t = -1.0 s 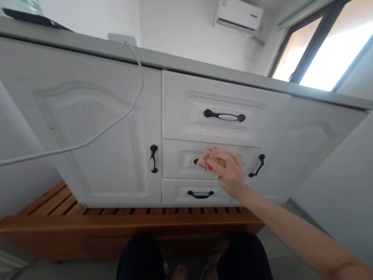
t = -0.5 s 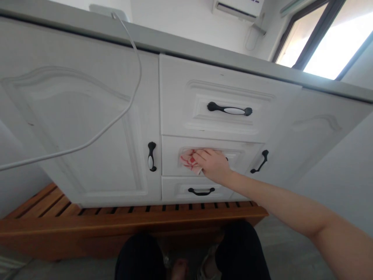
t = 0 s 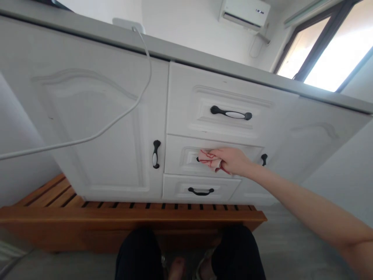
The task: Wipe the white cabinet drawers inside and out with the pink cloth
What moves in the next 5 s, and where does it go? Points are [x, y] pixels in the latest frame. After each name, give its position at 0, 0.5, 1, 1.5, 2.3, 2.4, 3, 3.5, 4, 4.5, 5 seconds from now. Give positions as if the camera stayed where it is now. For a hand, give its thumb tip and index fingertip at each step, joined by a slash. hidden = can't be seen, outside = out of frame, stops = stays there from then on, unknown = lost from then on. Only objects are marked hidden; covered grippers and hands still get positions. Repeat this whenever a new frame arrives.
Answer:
pink patterned cloth: [209, 159] [165, 151] [194, 172] [242, 152] [246, 221] [247, 231] [256, 248] [190, 192] [171, 210] [170, 186] [173, 184]
white drawer with black handle: [200, 190] [200, 190] [200, 190] [200, 190] [200, 190] [201, 191] [203, 211] [205, 225] [204, 234] [207, 232] [203, 229]
left hand: [190, 259]/[189, 262] [187, 259]/[186, 261] [185, 262]/[186, 265] [199, 253]/[194, 253] [200, 193]/[199, 194] [201, 191]/[200, 191] [204, 228]/[201, 227] [207, 254]/[203, 257] [209, 269]/[207, 269] [206, 259]/[216, 269] [205, 258]/[222, 269]
right hand: [219, 160]/[208, 157] [167, 164]/[157, 152] [207, 176]/[195, 176] [246, 158]/[242, 152] [249, 227]/[247, 210] [251, 238]/[249, 221] [248, 224]/[237, 211] [189, 190]/[183, 187] [172, 201]/[163, 194] [172, 189]/[171, 194] [175, 185]/[175, 190]

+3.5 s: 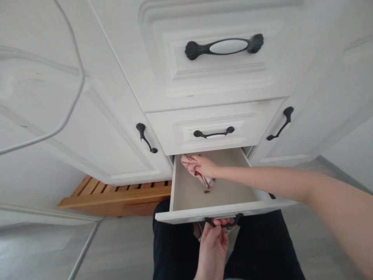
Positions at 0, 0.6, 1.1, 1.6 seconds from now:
pink patterned cloth: [197, 170] [182, 187] [175, 167] [181, 163]
left hand: [219, 225]/[217, 226] [223, 237]/[222, 235] [220, 227]/[232, 233] [219, 227]/[238, 234]
right hand: [196, 168]/[189, 165] [182, 179]/[171, 174] [178, 169]/[178, 175] [182, 164]/[184, 168]

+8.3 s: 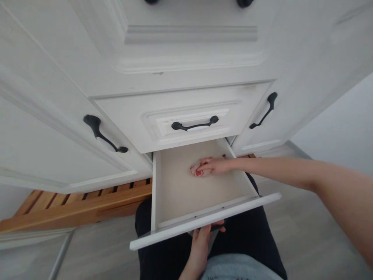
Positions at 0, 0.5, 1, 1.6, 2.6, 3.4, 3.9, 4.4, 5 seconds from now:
pink patterned cloth: [199, 170] [202, 165] [207, 156] [218, 194] hidden [280, 176] [165, 214] [225, 193] [340, 231]
white drawer with black handle: [199, 196] [200, 194] [199, 192] [204, 190] [203, 197] [205, 189] [201, 191] [198, 194] [201, 189]
right hand: [207, 175]/[197, 174] [211, 163]/[200, 164] [199, 162]/[198, 159] [228, 197]/[215, 196] unknown

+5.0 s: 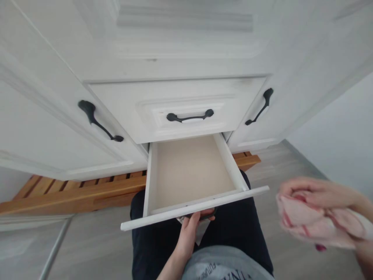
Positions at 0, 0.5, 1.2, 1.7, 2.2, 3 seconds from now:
pink patterned cloth: [318, 222] [147, 199] [219, 192] [261, 184] [253, 194] [241, 152]
white drawer with black handle: [194, 182] [192, 183] [188, 185] [192, 187] [190, 161] [189, 151]
right hand: [290, 195]/[284, 206] [163, 216]/[147, 208] [233, 212]/[219, 199] [257, 193]/[257, 179] [263, 177]/[256, 170] [245, 150]/[239, 146]

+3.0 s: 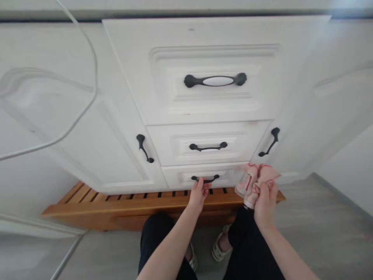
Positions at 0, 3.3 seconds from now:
pink patterned cloth: [256, 183] [190, 182]
left hand: [203, 175]/[206, 180] [196, 235]/[198, 238]
right hand: [259, 181]/[254, 176] [195, 187]/[187, 187]

